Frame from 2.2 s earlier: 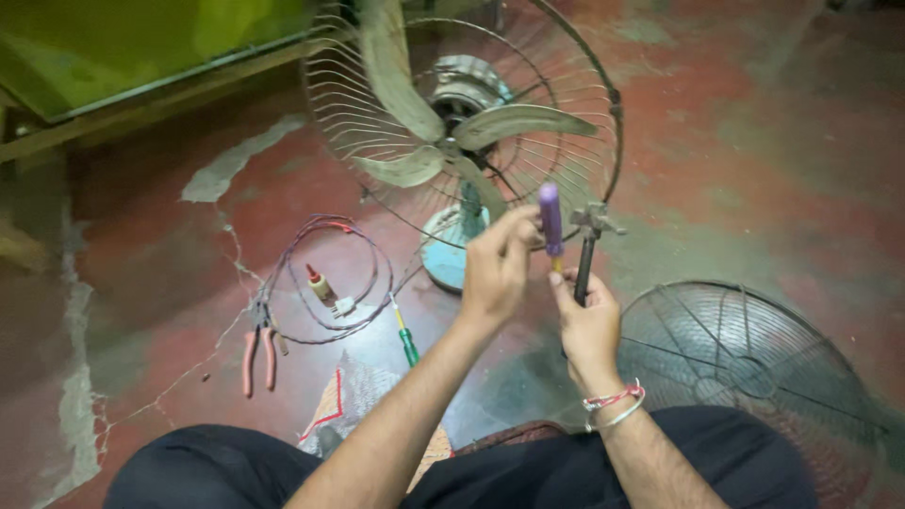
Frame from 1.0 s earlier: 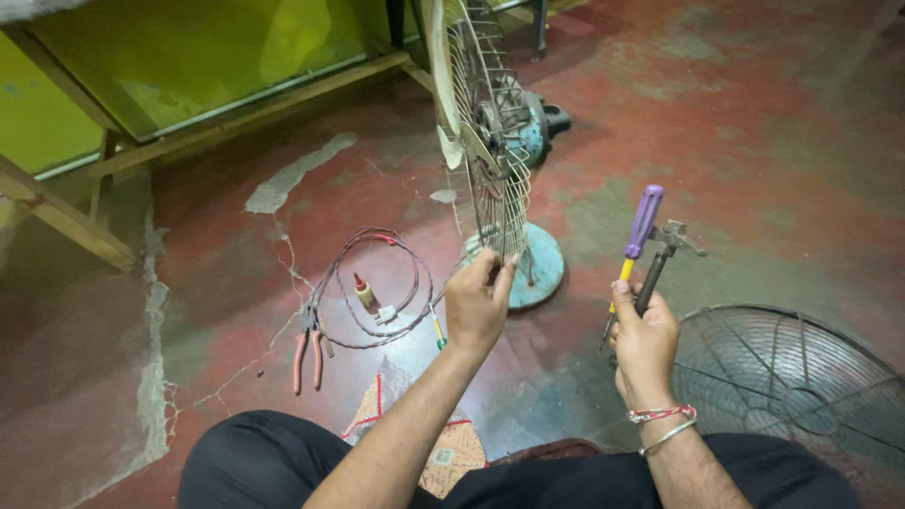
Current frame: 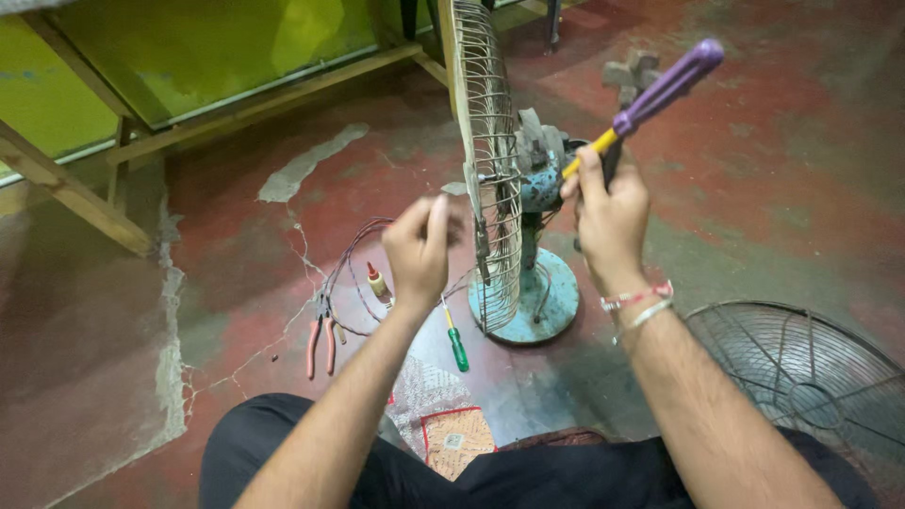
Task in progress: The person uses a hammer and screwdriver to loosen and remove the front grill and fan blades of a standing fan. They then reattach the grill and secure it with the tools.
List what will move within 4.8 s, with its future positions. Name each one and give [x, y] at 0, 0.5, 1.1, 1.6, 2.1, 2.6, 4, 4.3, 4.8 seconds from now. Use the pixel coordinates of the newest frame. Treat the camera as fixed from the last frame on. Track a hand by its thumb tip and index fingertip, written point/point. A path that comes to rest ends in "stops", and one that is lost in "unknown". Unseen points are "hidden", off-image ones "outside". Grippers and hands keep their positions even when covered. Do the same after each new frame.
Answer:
purple-handled screwdriver: [608, 140] [554, 122] [530, 115] [525, 126] [525, 128] [525, 126] [535, 123] [551, 140] [529, 110]
small dark-handled hammer: [619, 127] [563, 98] [530, 96] [525, 104] [523, 105] [525, 106] [557, 138] [588, 163] [608, 164]
left hand: [442, 204]/[457, 220] [484, 127]/[478, 115] [498, 130]/[496, 112] [474, 140]/[471, 138] [462, 160]/[444, 158] [461, 189]/[453, 180] [567, 116]/[557, 84] [585, 131]/[586, 103] [556, 100]/[565, 51]
right hand: [589, 152]/[582, 158] [537, 128]/[535, 129] [516, 132]/[525, 138] [512, 139]/[519, 136] [513, 139]/[515, 131] [513, 138]/[515, 135] [558, 168]/[563, 166] [587, 184]/[595, 172] [601, 193]/[599, 184]

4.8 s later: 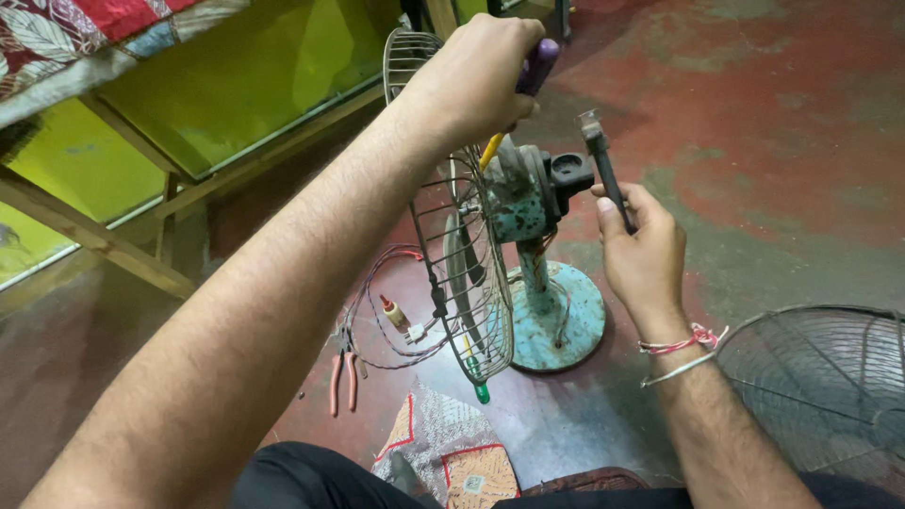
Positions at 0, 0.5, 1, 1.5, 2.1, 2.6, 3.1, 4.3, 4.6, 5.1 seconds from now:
purple-handled screwdriver: [503, 127] [503, 124] [506, 121] [501, 129] [497, 132] [493, 135] [494, 133] [494, 137] stops
small dark-handled hammer: [605, 170] [599, 175] [598, 158] [648, 56] [643, 81] [633, 93] [654, 80] [629, 87] [628, 86] [636, 78]
left hand: [531, 112]/[532, 58] [534, 107]/[534, 48] [540, 111]/[523, 84] [538, 118]/[516, 94] [525, 124]/[509, 93] [519, 125]/[506, 97] [527, 124]/[514, 91] [521, 128]/[500, 101] [524, 128]/[505, 97] [525, 126]/[504, 93]
right hand: [602, 202]/[599, 192] [596, 206]/[590, 197] [593, 196]/[584, 184] [650, 111]/[629, 100] [670, 117]/[663, 93] [661, 134]/[648, 94] [674, 116]/[668, 63] [640, 128]/[632, 82] [654, 125]/[647, 76] [660, 110]/[655, 63]

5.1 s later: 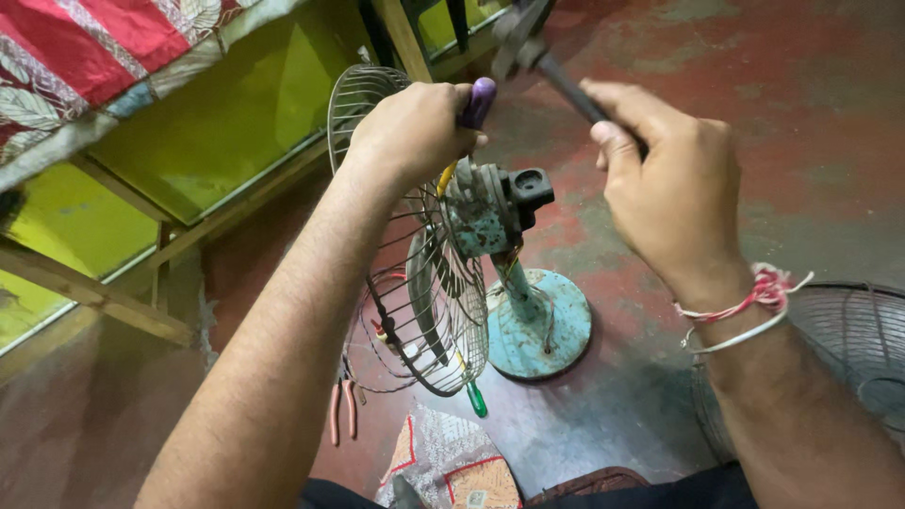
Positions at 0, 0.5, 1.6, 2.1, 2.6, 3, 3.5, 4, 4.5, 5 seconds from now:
purple-handled screwdriver: [452, 161] [451, 159] [454, 158] [451, 161] [453, 161] [452, 164] [454, 169] [453, 166] [459, 161] [449, 107]
small dark-handled hammer: [573, 93] [578, 87] [605, 49] [571, 85] [665, 21] [566, 87] [637, 41] [577, 90] [651, 64] [609, 80]
left hand: [484, 145]/[462, 115] [481, 145]/[460, 120] [482, 142]/[460, 124] [483, 140]/[463, 119] [486, 143]/[462, 122] [484, 141]/[463, 122] [488, 145]/[465, 121] [487, 143]/[466, 119] [491, 142]/[469, 120] [486, 84]/[480, 50]
right hand: [599, 120]/[588, 78] [609, 120]/[595, 75] [619, 101]/[623, 34] [592, 132]/[587, 78] [664, 83]/[675, 11] [588, 137]/[583, 83] [650, 97]/[656, 27] [597, 138]/[594, 79] [645, 117]/[616, 92] [619, 130]/[618, 87]

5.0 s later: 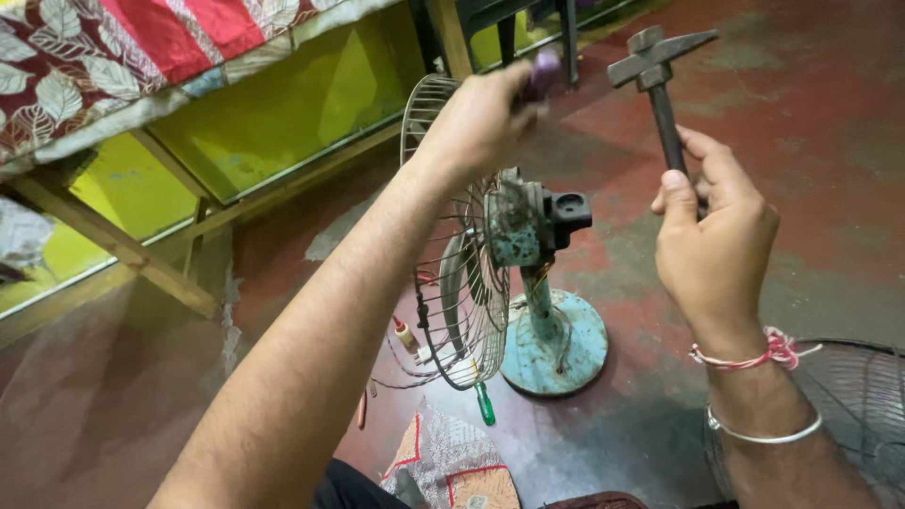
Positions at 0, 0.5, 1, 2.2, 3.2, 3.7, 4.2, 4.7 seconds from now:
purple-handled screwdriver: [506, 130] [336, 94] [341, 192] [405, 221] [427, 286] [431, 280] [434, 278] [401, 240]
small dark-handled hammer: [666, 124] [608, 163] [556, 194] stops
left hand: [545, 113]/[543, 81] [262, 47]/[283, 46] [317, 116]/[334, 151] [381, 160]/[428, 192] [466, 248]/[469, 242] [476, 269]/[478, 245] [472, 262]/[478, 244] [406, 192]/[426, 197]
right hand: [669, 171]/[674, 131] [604, 202]/[604, 185] [559, 231]/[552, 220] stops

